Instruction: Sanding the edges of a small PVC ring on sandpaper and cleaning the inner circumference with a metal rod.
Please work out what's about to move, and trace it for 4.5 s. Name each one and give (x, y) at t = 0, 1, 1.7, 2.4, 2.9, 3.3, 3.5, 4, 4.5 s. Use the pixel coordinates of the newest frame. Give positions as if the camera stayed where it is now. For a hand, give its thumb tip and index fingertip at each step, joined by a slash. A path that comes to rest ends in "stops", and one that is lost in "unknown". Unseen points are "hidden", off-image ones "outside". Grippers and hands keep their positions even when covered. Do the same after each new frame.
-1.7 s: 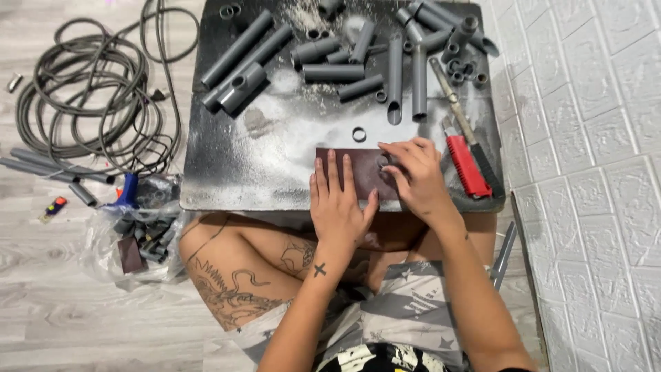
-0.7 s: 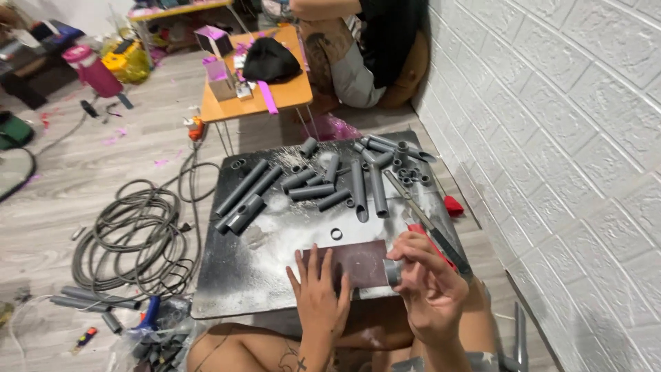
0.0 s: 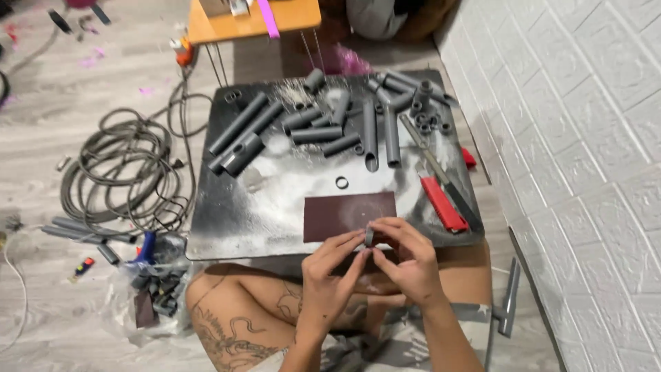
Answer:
small gray PVC ring: (369, 238) (367, 246) (396, 244) (407, 228) (407, 223) (405, 226) (404, 213) (404, 212) (406, 207)
left hand: (366, 256)/(365, 235) (370, 260)/(359, 234) (362, 240)/(364, 235) (378, 226)/(348, 200) (380, 229)/(349, 201) (389, 228)/(350, 200) stops
right hand: (373, 254)/(370, 229) (376, 262)/(374, 240) (400, 248)/(395, 243) (404, 234)/(393, 226) (407, 234)/(394, 223) (404, 235)/(394, 226) (401, 220)/(392, 213) (398, 220)/(392, 210) (401, 213)/(393, 204)

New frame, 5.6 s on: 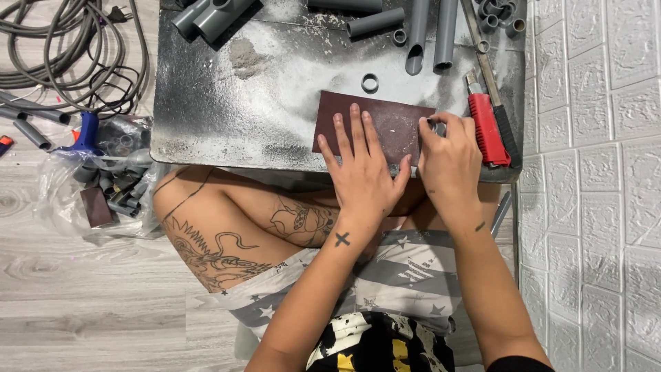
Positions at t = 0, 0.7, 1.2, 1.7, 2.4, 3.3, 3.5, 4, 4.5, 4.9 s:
small gray PVC ring: (436, 126) (438, 136) (437, 130) (440, 127) (438, 156) (463, 155) (476, 166) (503, 217) (449, 210) (438, 196)
maroon sandpaper sheet: (374, 128) (374, 128) (374, 128) (373, 128) (373, 127) (386, 130) (431, 143) stops
left hand: (406, 156)/(365, 114) (407, 154)/(365, 113) (407, 155)/(366, 114) (406, 154)/(366, 113) (406, 153)/(366, 111) (406, 150)/(390, 142) (386, 150)/(417, 141) (457, 213)/(468, 197) (444, 219)/(459, 203) (429, 205)/(438, 194)
right hand: (426, 135)/(421, 118) (429, 147)/(420, 131) (429, 137)/(420, 126) (433, 131)/(423, 124) (436, 162)/(423, 154) (458, 163)/(479, 134) (472, 178)/(490, 147) (504, 232)/(533, 198) (459, 218)/(458, 209) (438, 204)/(450, 185)

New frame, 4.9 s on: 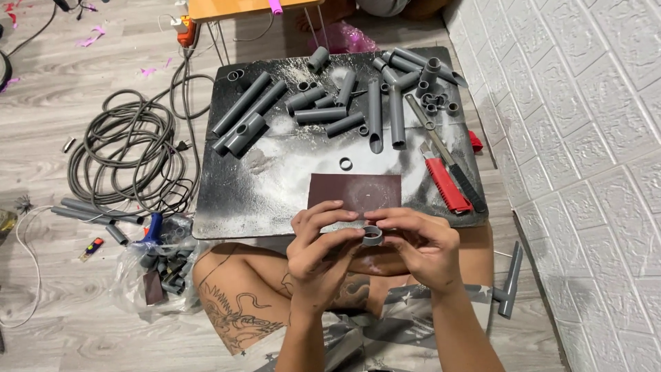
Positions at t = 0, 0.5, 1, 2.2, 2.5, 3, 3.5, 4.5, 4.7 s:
small gray PVC ring: (372, 236) (378, 235) (379, 232) (406, 208) (403, 192) (407, 188) (410, 188) (406, 202) (409, 219)
left hand: (365, 242)/(363, 232) (286, 218)/(302, 211) (369, 242)/(362, 213) (376, 206)/(336, 183) stops
right hand: (380, 243)/(379, 227) (385, 233)/(382, 231) (384, 230)/(381, 229) (402, 214)/(395, 209) (401, 200)/(393, 194) (408, 195)/(398, 190) (410, 196)/(401, 190) (405, 210)/(407, 196) (403, 226)/(410, 213)

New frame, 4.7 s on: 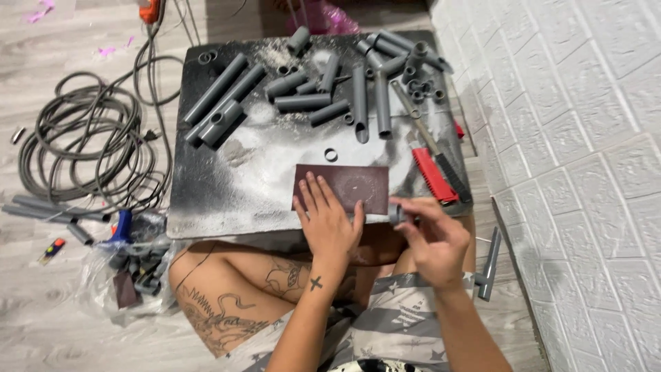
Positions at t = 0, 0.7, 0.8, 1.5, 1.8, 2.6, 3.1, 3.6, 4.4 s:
small gray PVC ring: (397, 214) (409, 254) (402, 237) (372, 223) (358, 228) (344, 216) (360, 220) (394, 221) (410, 219)
maroon sandpaper sheet: (341, 189) (342, 187) (342, 187) (342, 187) (342, 187) (342, 187) (342, 187) (342, 187) (327, 199)
left hand: (360, 202)/(320, 178) (364, 214)/(366, 200) (364, 240)/(369, 220) (368, 234)/(364, 227) (350, 235)/(347, 234) (192, 278)/(181, 267) (206, 324)/(217, 333) (283, 266)/(274, 239) (310, 233)/(310, 197)
right hand: (391, 221)/(398, 207) (407, 262)/(419, 247) (397, 247)/(412, 237) (377, 240)/(378, 228) (368, 244)/(363, 227) (354, 229)/(338, 208) (359, 224)/(356, 214) (391, 226)/(394, 210) (403, 221)/(398, 208)

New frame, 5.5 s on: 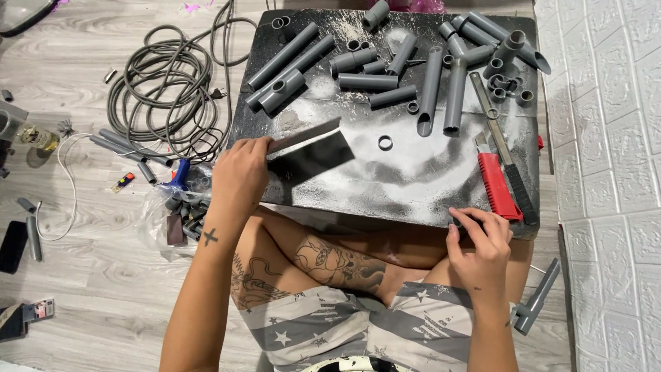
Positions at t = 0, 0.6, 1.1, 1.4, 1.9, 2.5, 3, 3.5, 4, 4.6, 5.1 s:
maroon sandpaper sheet: (299, 137) (297, 139) (322, 163) (327, 198) (314, 170) (302, 162) (290, 148) (285, 143) (282, 125) (275, 113) (283, 152)
left hand: (266, 148)/(269, 141) (263, 148)/(268, 141) (281, 177)/(290, 160) (306, 214)/(319, 198) (291, 188)/(303, 174) (285, 176)/(298, 166) (274, 166)/(287, 156) (268, 160)/(281, 152) (255, 140)/(272, 128) (247, 130)/(265, 115) (273, 178)/(288, 159)
right hand: (450, 224)/(448, 210) (448, 222)/(447, 209) (449, 223)/(447, 208) (449, 222)/(447, 209) (448, 222)/(445, 209) (350, 166)/(337, 165) (342, 152)/(328, 151) (338, 148)/(323, 146) (327, 112)/(316, 113) (321, 101)/(308, 103) (332, 159)/(316, 155)

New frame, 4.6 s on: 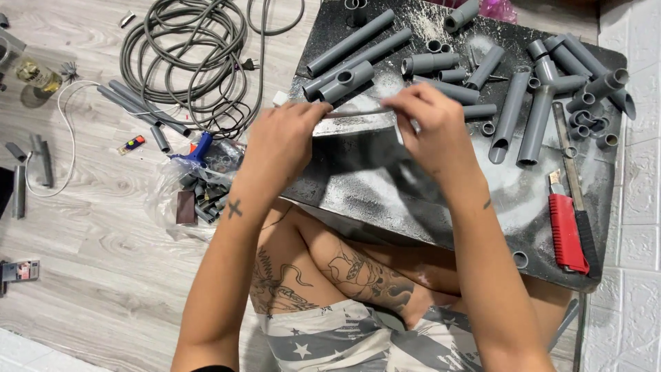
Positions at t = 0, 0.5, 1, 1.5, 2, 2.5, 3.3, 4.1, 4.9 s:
small gray PVC ring: (519, 259) (519, 259) (519, 259) (519, 259) (519, 259) (519, 259) (519, 259) (514, 274) (465, 244)
maroon sandpaper sheet: (348, 113) (345, 158) (346, 138) (347, 129) (348, 118) (345, 110) (358, 173) (376, 179) (376, 179)
left hand: (303, 120)/(327, 107) (318, 178)/(338, 160) (318, 163)/(337, 148) (314, 154)/(336, 144) (300, 135)/(328, 131) (299, 122)/(328, 118) (346, 218)/(344, 177) (415, 237)/(437, 235) (463, 253)/(468, 242)
right hand: (398, 107)/(384, 107) (391, 172)/(375, 164) (392, 156)/(375, 150) (394, 152)/(378, 148) (395, 133)/(379, 126) (393, 123)/(376, 115) (386, 214)/(381, 191) (503, 275)/(519, 259) (564, 260)/(570, 241)

